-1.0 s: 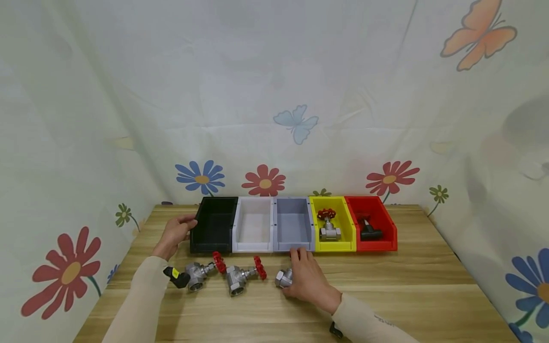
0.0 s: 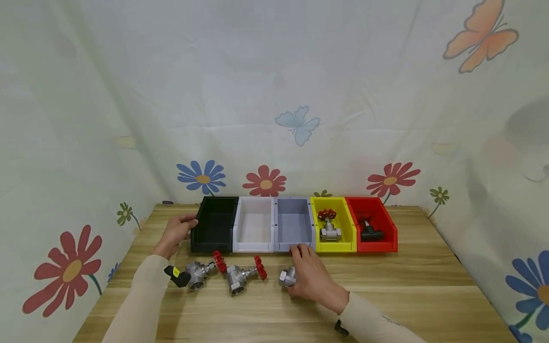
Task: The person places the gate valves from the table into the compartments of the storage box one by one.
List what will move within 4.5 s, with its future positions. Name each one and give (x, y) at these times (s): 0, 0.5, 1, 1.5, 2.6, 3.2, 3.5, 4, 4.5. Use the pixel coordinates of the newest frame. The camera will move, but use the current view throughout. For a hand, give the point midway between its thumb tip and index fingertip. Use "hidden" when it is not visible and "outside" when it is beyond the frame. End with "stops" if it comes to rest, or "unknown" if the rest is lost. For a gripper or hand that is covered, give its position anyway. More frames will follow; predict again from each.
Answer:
silver gate valve with red handwheel: (291, 274) (295, 270) (298, 263) (301, 251) (298, 234) (296, 225) (295, 222) (292, 222) (289, 224)
right hand: (283, 266) (285, 263) (287, 258) (290, 248) (287, 230) (286, 222) (284, 220) stops

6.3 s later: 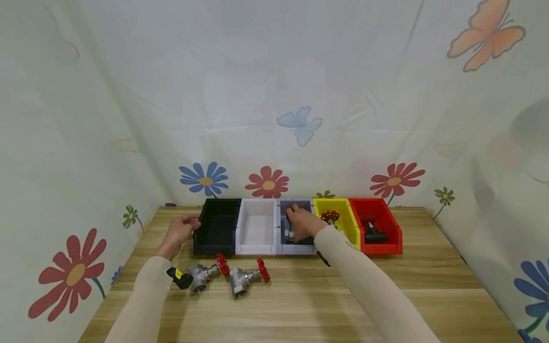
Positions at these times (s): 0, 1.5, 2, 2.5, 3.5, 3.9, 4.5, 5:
right hand: (283, 226) (286, 212) (291, 208) (307, 205) (355, 197) (372, 199) (383, 202) (390, 212)

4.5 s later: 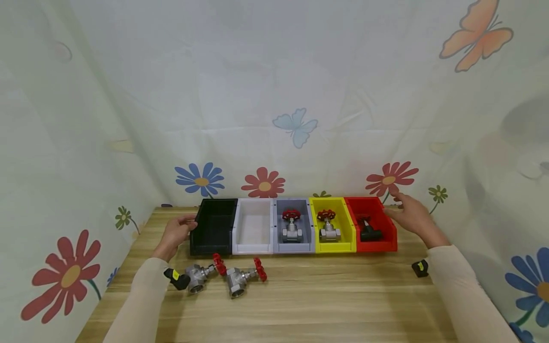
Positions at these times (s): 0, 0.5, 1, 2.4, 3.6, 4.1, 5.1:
left hand: (192, 218) (193, 218) (193, 219) (192, 218) (182, 216) (189, 218) (221, 244)
right hand: (378, 200) (385, 210) (382, 217) stops

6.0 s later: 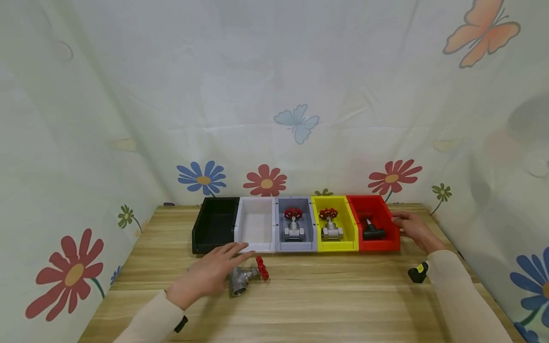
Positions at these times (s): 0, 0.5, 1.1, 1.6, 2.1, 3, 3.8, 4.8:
silver gate valve with red handwheel: (247, 275) (247, 275) (248, 279) (250, 282) (250, 282) (251, 283) (250, 269) (245, 242)
left hand: (236, 264) (243, 271) (248, 275) (254, 282) (255, 280) (254, 278) (254, 264) (246, 240)

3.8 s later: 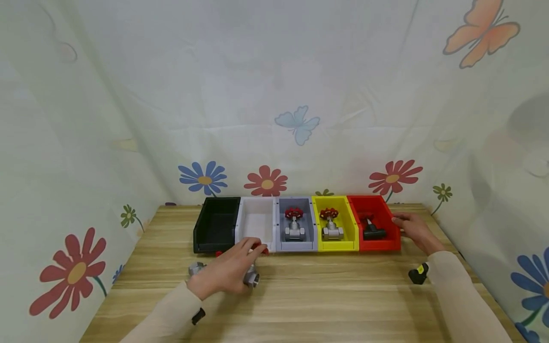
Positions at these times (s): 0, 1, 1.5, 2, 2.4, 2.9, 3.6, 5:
silver gate valve with red handwheel: (250, 269) (246, 241) (247, 232) (251, 226) (253, 223) (255, 221) (258, 222) (261, 225)
left hand: (254, 264) (246, 239) (249, 230) (252, 223) (254, 221) (255, 218) (259, 219) (262, 221)

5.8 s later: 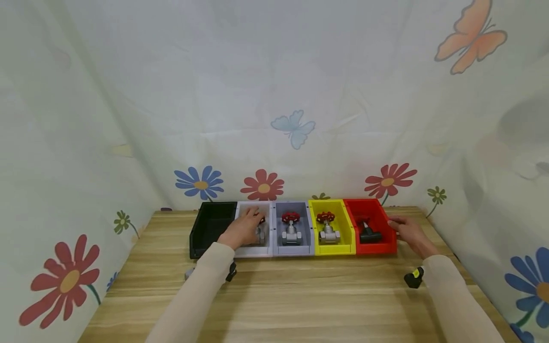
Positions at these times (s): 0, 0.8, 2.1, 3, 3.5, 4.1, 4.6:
silver gate valve with red handwheel: (197, 273) (197, 273) (197, 273) (197, 273) (208, 277) (207, 277) (206, 284)
left hand: (258, 225) (253, 225) (229, 255) (212, 280) (206, 281) (208, 277) (210, 282)

